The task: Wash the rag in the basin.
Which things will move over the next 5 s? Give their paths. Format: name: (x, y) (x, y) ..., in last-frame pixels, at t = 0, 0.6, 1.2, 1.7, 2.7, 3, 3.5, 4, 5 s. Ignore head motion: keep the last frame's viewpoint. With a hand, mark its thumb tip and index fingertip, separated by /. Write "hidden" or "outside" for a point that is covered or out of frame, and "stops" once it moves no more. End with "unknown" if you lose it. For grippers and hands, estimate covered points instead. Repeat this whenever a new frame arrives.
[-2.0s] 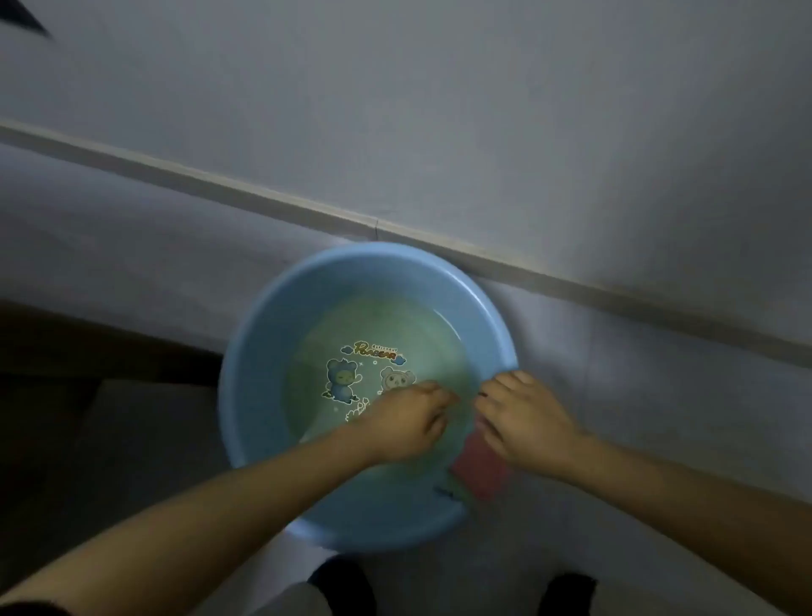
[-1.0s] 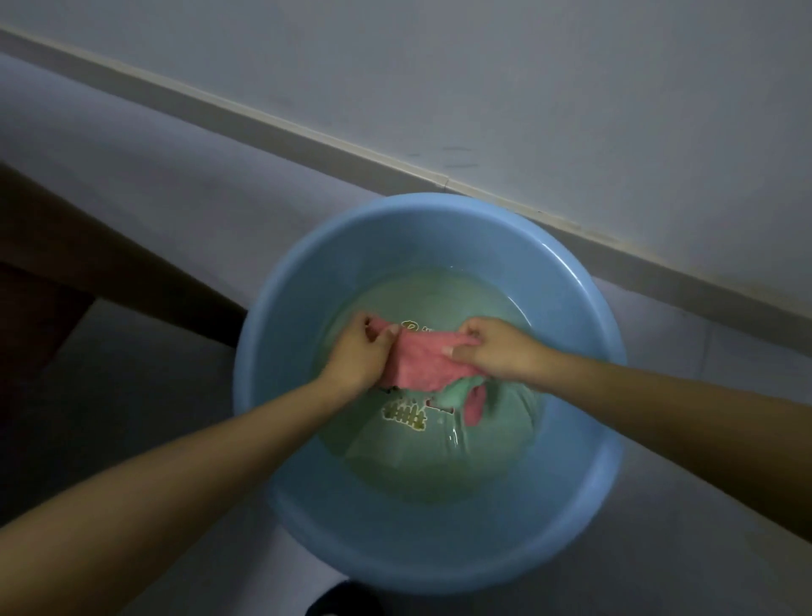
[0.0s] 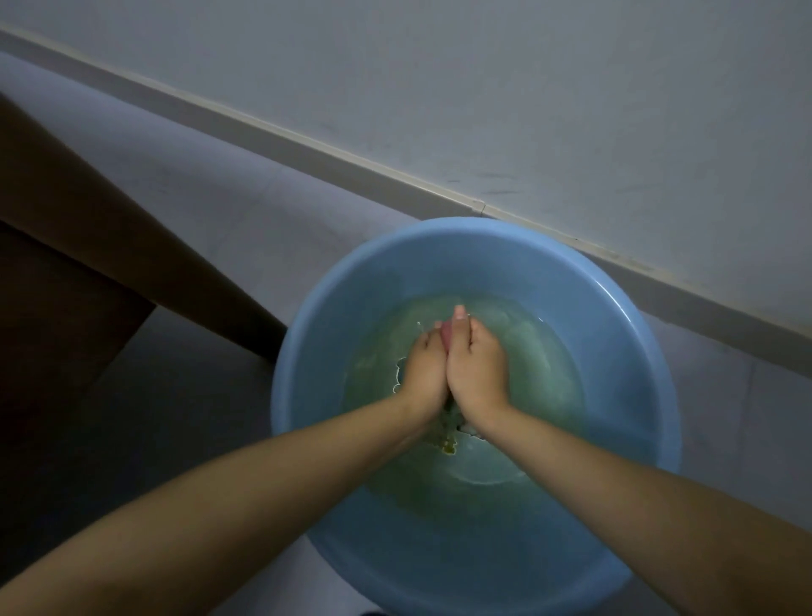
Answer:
pink and green rag: (445, 337) (452, 369) (451, 362) (464, 369) (472, 379) (460, 345) (478, 353) (485, 359) (489, 358)
left hand: (441, 325)/(460, 343) (438, 394)/(414, 330) (416, 369)/(417, 376) (422, 378)/(421, 382) (459, 388)/(450, 379) (452, 330)/(448, 332) (459, 345)/(469, 314) (478, 338)/(460, 347) (476, 337)/(473, 361)
right hand: (457, 308)/(441, 341) (465, 384)/(470, 352) (482, 383)/(484, 376) (515, 357)/(520, 362) (482, 372)/(485, 371) (467, 324)/(455, 329) (471, 368)/(455, 367) (471, 382)/(469, 380) (483, 372)/(485, 376)

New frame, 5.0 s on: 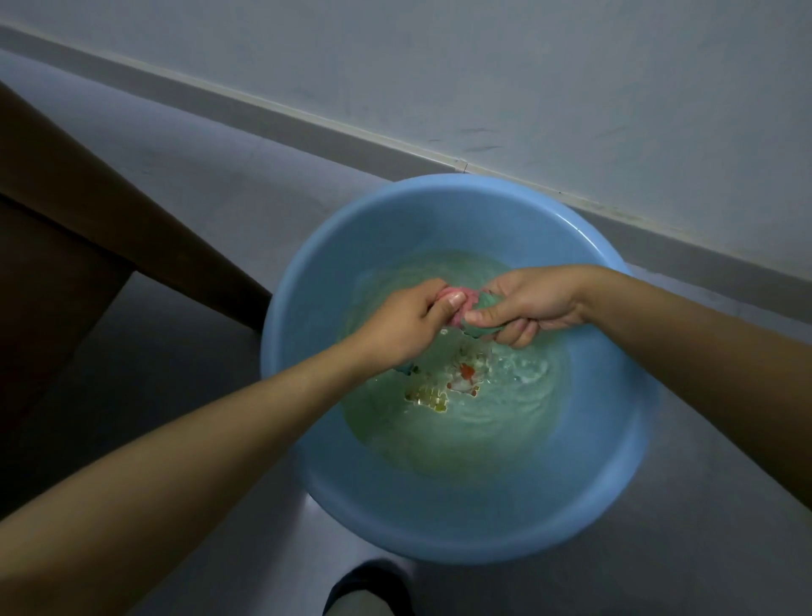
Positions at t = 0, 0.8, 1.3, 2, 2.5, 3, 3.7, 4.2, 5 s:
pink and green rag: (468, 307) (470, 289) (469, 310) (449, 291) (460, 295) (479, 288) (481, 296) (457, 311) (451, 290)
left hand: (457, 291)/(455, 314) (461, 295)/(461, 249) (467, 281)/(454, 314) (445, 251)/(421, 308) (447, 252)/(462, 285) (466, 283)/(481, 253) (461, 260)/(460, 300) (455, 272)/(441, 328) (442, 246)/(451, 327)
right hand: (464, 322)/(467, 328) (466, 292)/(487, 313) (461, 314)/(472, 340) (432, 305)/(445, 286) (449, 288)/(481, 310) (482, 265)/(472, 319) (466, 272)/(458, 332) (438, 327)/(463, 330) (439, 301)/(469, 306)

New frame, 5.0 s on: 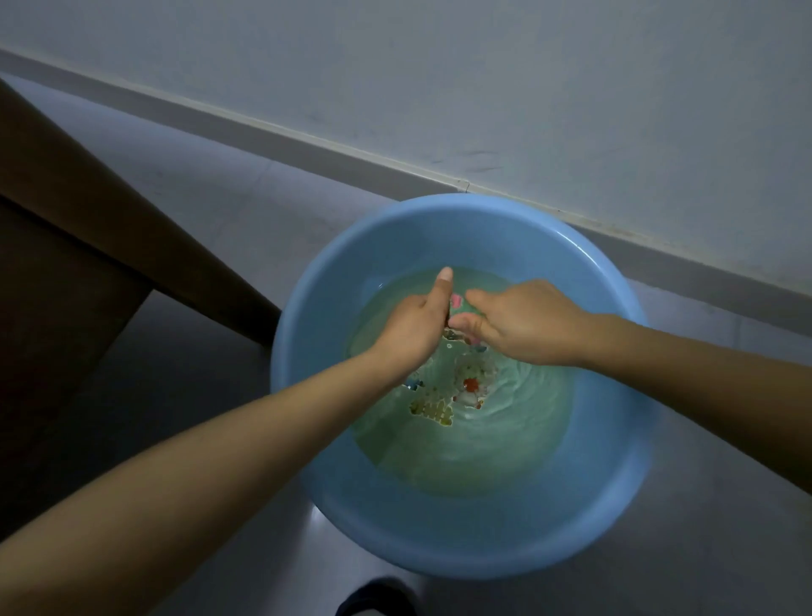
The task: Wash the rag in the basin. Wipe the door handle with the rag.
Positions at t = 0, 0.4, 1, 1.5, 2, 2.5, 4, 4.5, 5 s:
pink and green rag: (457, 305) (471, 285) hidden hidden hidden hidden hidden hidden hidden
left hand: (447, 263)/(457, 341) (447, 240)/(456, 269) unknown
right hand: (445, 316)/(474, 320) (455, 281)/(466, 268) unknown

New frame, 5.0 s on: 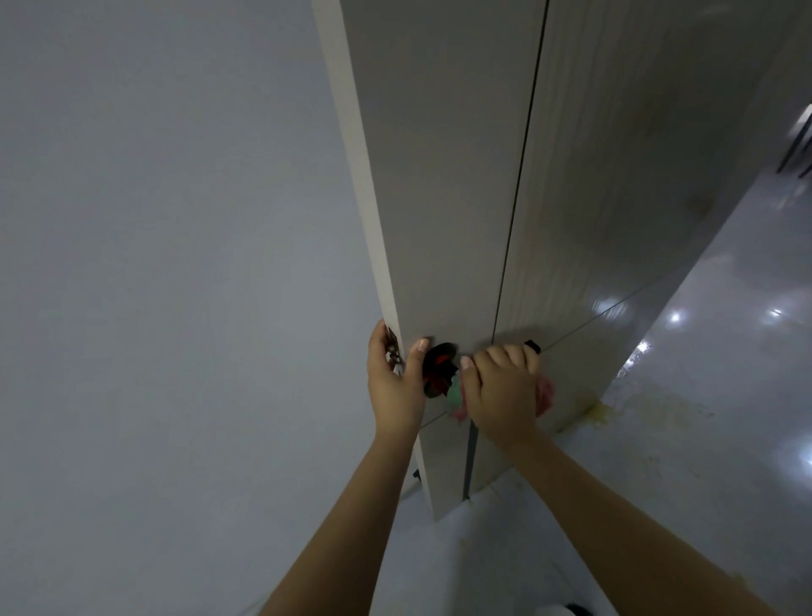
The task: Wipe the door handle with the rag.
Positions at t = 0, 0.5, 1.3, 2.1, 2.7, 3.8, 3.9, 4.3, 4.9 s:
pink and green rag: (497, 398) (519, 388) (496, 374) (496, 382) (507, 384) (520, 380) (513, 388) (462, 399) (451, 405)
light wood door with black handles: (546, 229) (558, 228) (550, 236) (547, 227) (544, 225) (541, 226) (542, 227) (536, 237) (533, 245)
left hand: (423, 338)/(403, 312) (422, 336)/(414, 309) (424, 338)/(419, 325) (424, 338)/(412, 321) (426, 337)/(414, 320) (423, 340)/(411, 318) (424, 341)/(411, 319) (426, 338)/(411, 329) (423, 338)/(408, 327)
right hand: (474, 350)/(478, 370) (451, 348)/(469, 394) (478, 327)/(487, 348) (462, 342)/(486, 370) (509, 326)/(507, 350) (554, 322)/(517, 340) (561, 341)/(519, 358) (476, 360)/(452, 375) (468, 359)/(438, 375)

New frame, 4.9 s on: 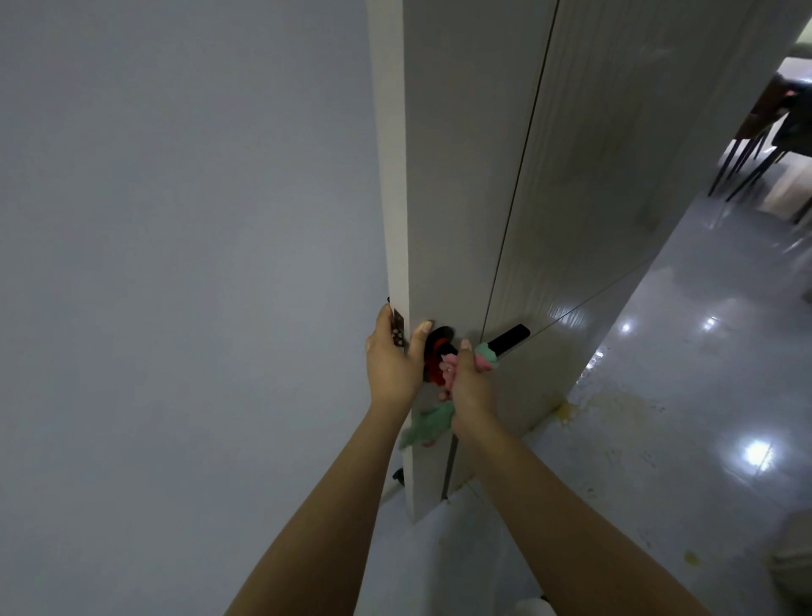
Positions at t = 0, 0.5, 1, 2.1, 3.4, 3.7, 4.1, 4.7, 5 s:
pink and green rag: (450, 385) (461, 388) (624, 492) outside outside outside outside outside outside
light wood door with black handles: (533, 229) (540, 236) (694, 302) outside outside outside outside outside outside
left hand: (426, 320)/(409, 312) (426, 320)/(410, 325) (589, 444)/(547, 429) outside outside outside outside outside outside
right hand: (465, 341)/(437, 357) (470, 344)/(450, 357) (635, 438)/(605, 470) outside outside outside outside outside outside

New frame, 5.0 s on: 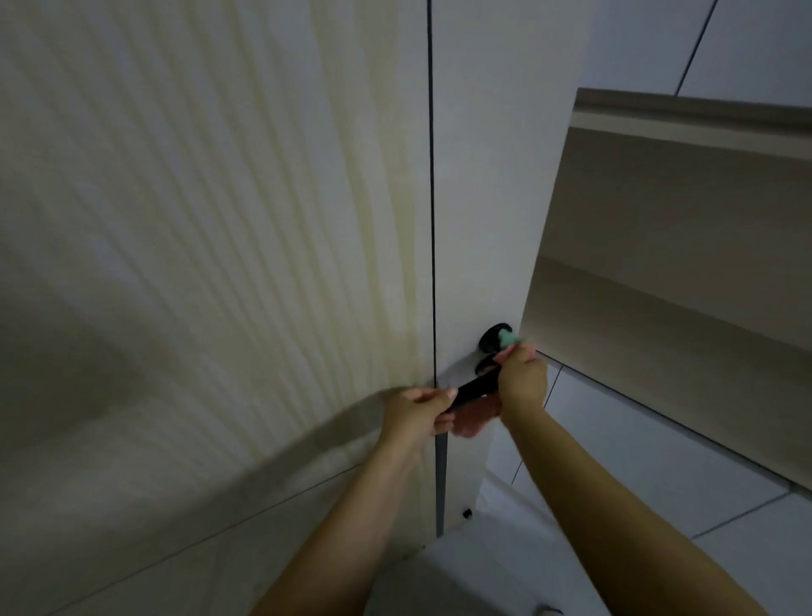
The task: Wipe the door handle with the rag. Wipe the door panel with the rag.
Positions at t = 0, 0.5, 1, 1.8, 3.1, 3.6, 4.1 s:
pink and green rag: (495, 387) (459, 421) (485, 415) (528, 389) outside hidden hidden
light wood door with black handles: (285, 298) (289, 297) (288, 306) (278, 314) outside hidden hidden
left hand: (454, 390)/(448, 394) (451, 385)/(449, 393) (445, 382)/(443, 391) (455, 388)/(451, 400) outside unknown
right hand: (522, 350)/(507, 359) (488, 370)/(463, 382) (504, 353)/(480, 369) (516, 336)/(515, 350) outside unknown

